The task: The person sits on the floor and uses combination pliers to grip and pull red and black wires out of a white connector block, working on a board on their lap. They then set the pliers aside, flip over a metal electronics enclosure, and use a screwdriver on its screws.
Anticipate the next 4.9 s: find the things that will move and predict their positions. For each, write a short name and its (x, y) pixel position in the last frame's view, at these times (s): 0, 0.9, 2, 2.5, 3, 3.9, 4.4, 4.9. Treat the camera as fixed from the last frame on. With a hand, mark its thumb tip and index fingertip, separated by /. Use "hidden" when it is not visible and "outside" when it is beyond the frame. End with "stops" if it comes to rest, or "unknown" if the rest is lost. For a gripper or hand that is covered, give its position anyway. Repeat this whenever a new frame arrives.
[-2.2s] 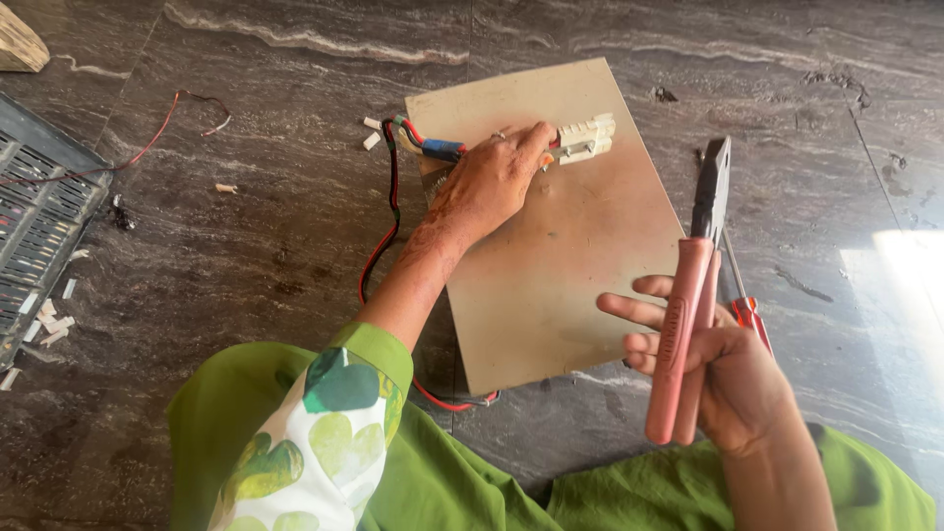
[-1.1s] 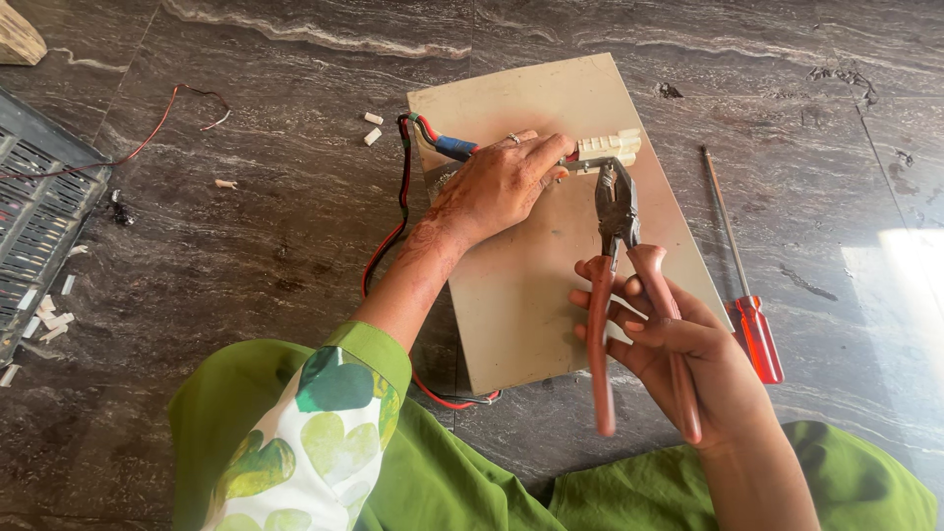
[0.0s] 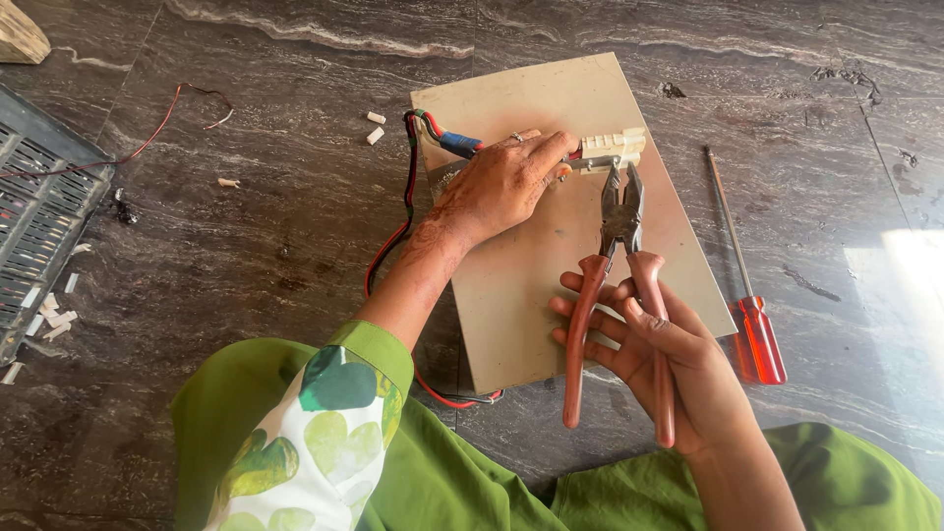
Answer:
pink-handled combination pliers: (621, 251) (618, 251) (602, 257) (606, 258) (606, 251) (600, 252) (616, 255) (601, 252)
right hand: (630, 302)/(595, 258) (638, 300)/(599, 267) (618, 339)/(575, 268) (637, 347)/(586, 273) (630, 336)/(582, 268) (618, 335)/(578, 274) (646, 333)/(611, 268) (618, 340)/(571, 267)

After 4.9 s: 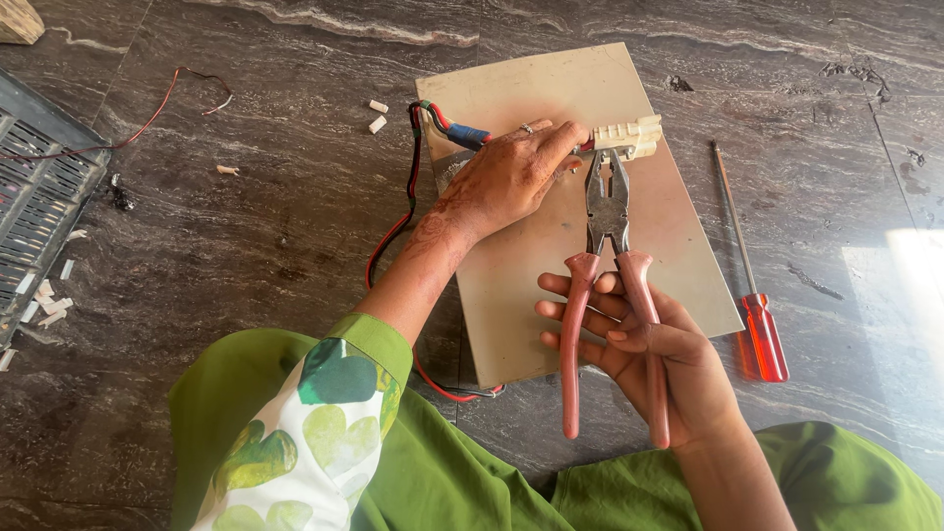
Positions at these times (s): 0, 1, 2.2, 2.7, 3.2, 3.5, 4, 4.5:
pink-handled combination pliers: (608, 248) (613, 247) (629, 250) (602, 249) (603, 245) (632, 244) (604, 249) (607, 248)
right hand: (623, 339)/(575, 263) (644, 349)/(601, 272) (668, 337)/(625, 253) (611, 341)/(585, 287) (605, 327)/(591, 285) (670, 303)/(651, 270) (624, 325)/(583, 277) (615, 315)/(589, 286)

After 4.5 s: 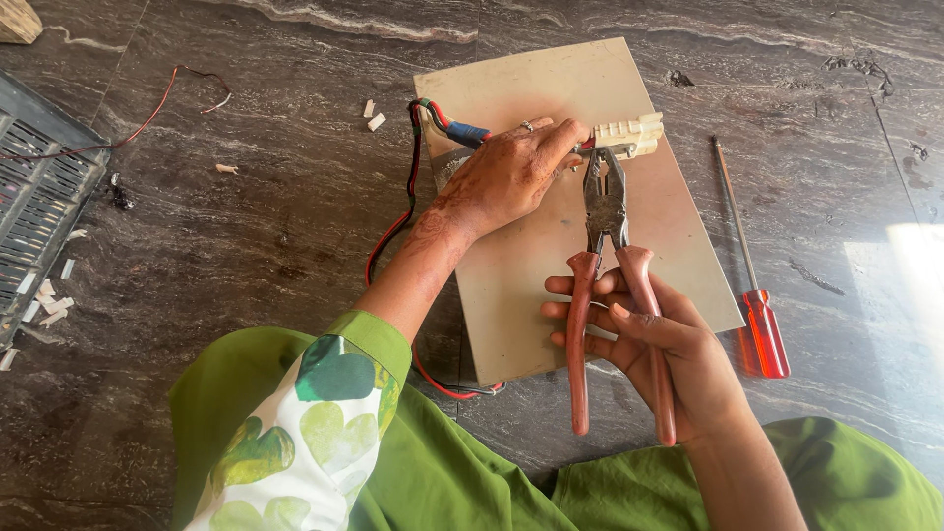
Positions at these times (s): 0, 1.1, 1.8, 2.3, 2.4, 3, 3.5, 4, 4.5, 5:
pink-handled combination pliers: (608, 243) (608, 243) (639, 245) (604, 245) (606, 244) (634, 252) (623, 264) (646, 245) (630, 246) (628, 248)
white connector block with red and black wires: (627, 136) (628, 132) (632, 131) (630, 132) (630, 133) (633, 135) (632, 117) (627, 141) (635, 140) (637, 143)
left hand: (559, 159)/(575, 139) (564, 157)/(578, 136) (571, 158)/(579, 132) (567, 161)/(579, 135) (566, 160)/(579, 136) (573, 161)/(571, 144) (584, 150)/(569, 135) (581, 167)/(578, 142) (575, 166)/(588, 137) (572, 171)/(589, 144)
right hand: (616, 311)/(590, 282) (625, 316)/(579, 260) (699, 257)/(639, 268) (617, 309)/(570, 262) (618, 309)/(570, 258) (666, 298)/(644, 275) (656, 316)/(607, 279) (660, 331)/(622, 270) (661, 331)/(607, 268) (656, 332)/(604, 273)

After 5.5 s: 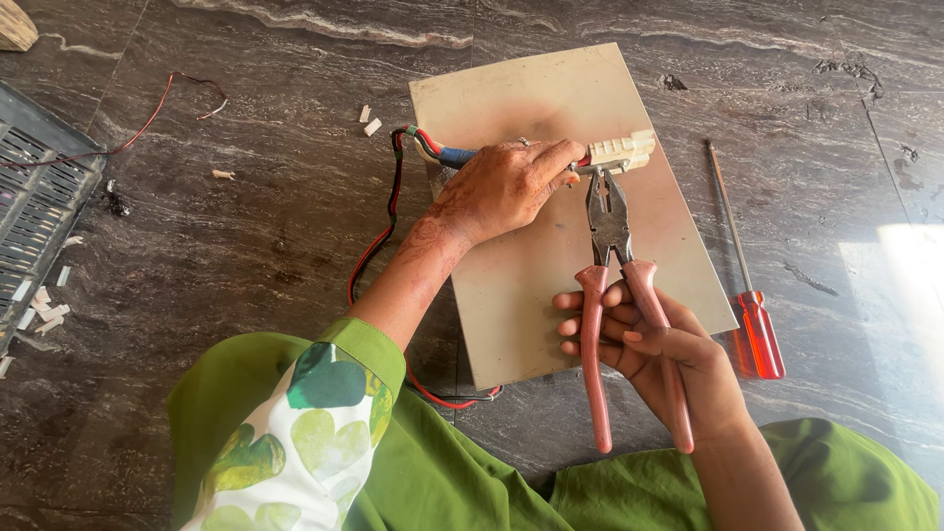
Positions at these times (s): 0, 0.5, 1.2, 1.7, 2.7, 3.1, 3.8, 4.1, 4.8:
right hand: (633, 338)/(591, 289) (637, 346)/(597, 297) (639, 349)/(622, 305) (640, 358)/(610, 284) (615, 344)/(581, 282) (653, 336)/(624, 287) (628, 350)/(570, 271) (637, 342)/(580, 266) (658, 314)/(632, 259)

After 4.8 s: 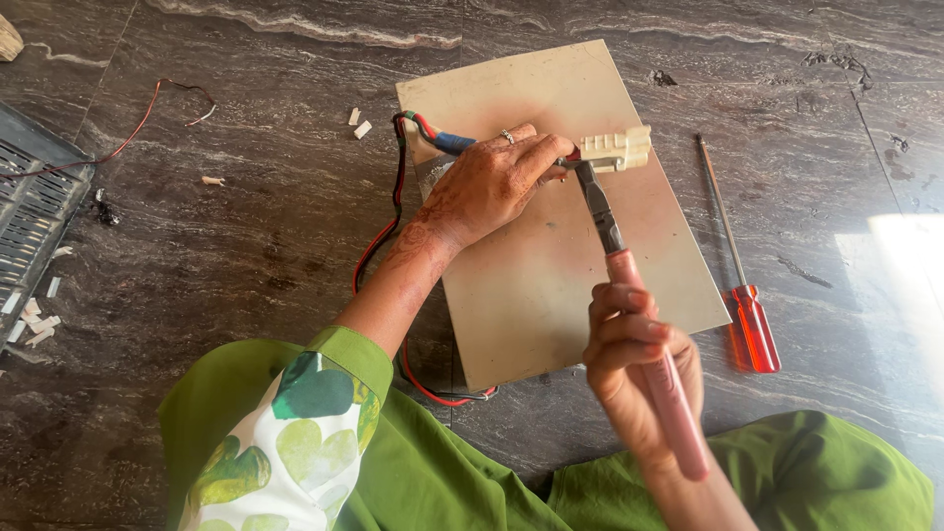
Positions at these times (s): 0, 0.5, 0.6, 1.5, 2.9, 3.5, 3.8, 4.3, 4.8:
pink-handled combination pliers: (618, 255) (607, 277) (646, 281) (601, 261) (609, 261) (600, 259) (624, 258) (632, 256) (629, 281)
white connector block with red and black wires: (614, 150) (606, 141) (601, 141) (607, 145) (620, 145) (613, 150) (617, 151) (595, 151) (588, 179)
left hand: (559, 172)/(563, 151) (558, 164)/(551, 146) (556, 164)/(550, 146) (560, 173)/(558, 152) (564, 174)/(564, 150) (549, 175)/(566, 153) (557, 176)/(563, 155) (554, 178)/(547, 159) (543, 213)/(547, 181)
right hand: (651, 313)/(624, 258) (605, 367)/(591, 328) (601, 348)/(595, 318) (627, 373)/(580, 278) (636, 362)/(609, 281) (627, 358)/(575, 279) (667, 344)/(640, 279) (632, 349)/(607, 286) (662, 378)/(618, 316)

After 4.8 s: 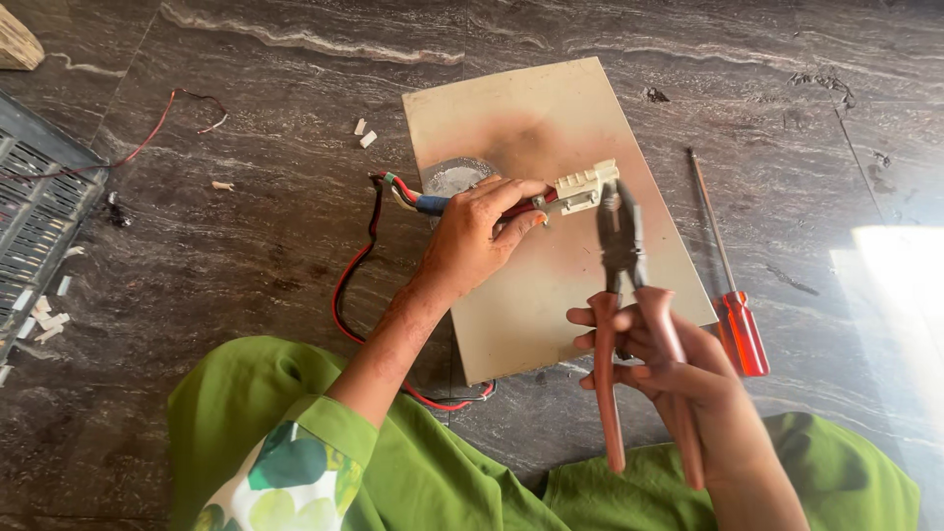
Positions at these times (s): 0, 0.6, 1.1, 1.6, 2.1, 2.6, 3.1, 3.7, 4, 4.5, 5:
pink-handled combination pliers: (625, 283) (581, 298) (573, 295) (573, 290) (565, 305) (558, 303) (569, 303) (576, 304) (591, 305) (691, 281) (710, 282)
white connector block with red and black wires: (586, 186) (587, 187) (588, 190) (591, 190) (600, 205) (592, 178) (592, 174) (598, 181) (590, 166) (598, 227) (606, 220)
left hand: (543, 218)/(547, 188) (536, 220)/(549, 191) (534, 221)/(551, 191) (535, 217)/(552, 191) (539, 217)/(560, 195) (539, 209)/(550, 176) (533, 200)/(547, 172) (536, 204)/(550, 179) (530, 199)/(543, 173) (538, 233)/(546, 226) (536, 233)/(560, 210)
right hand: (657, 375)/(614, 317) (631, 398)/(574, 338) (622, 389)/(570, 337) (607, 369)/(573, 332) (604, 401)/(573, 348) (607, 407)/(533, 330) (619, 406)/(559, 340) (630, 393)/(592, 346) (632, 392)/(575, 330) (684, 353)/(662, 292) (706, 350)/(687, 310)

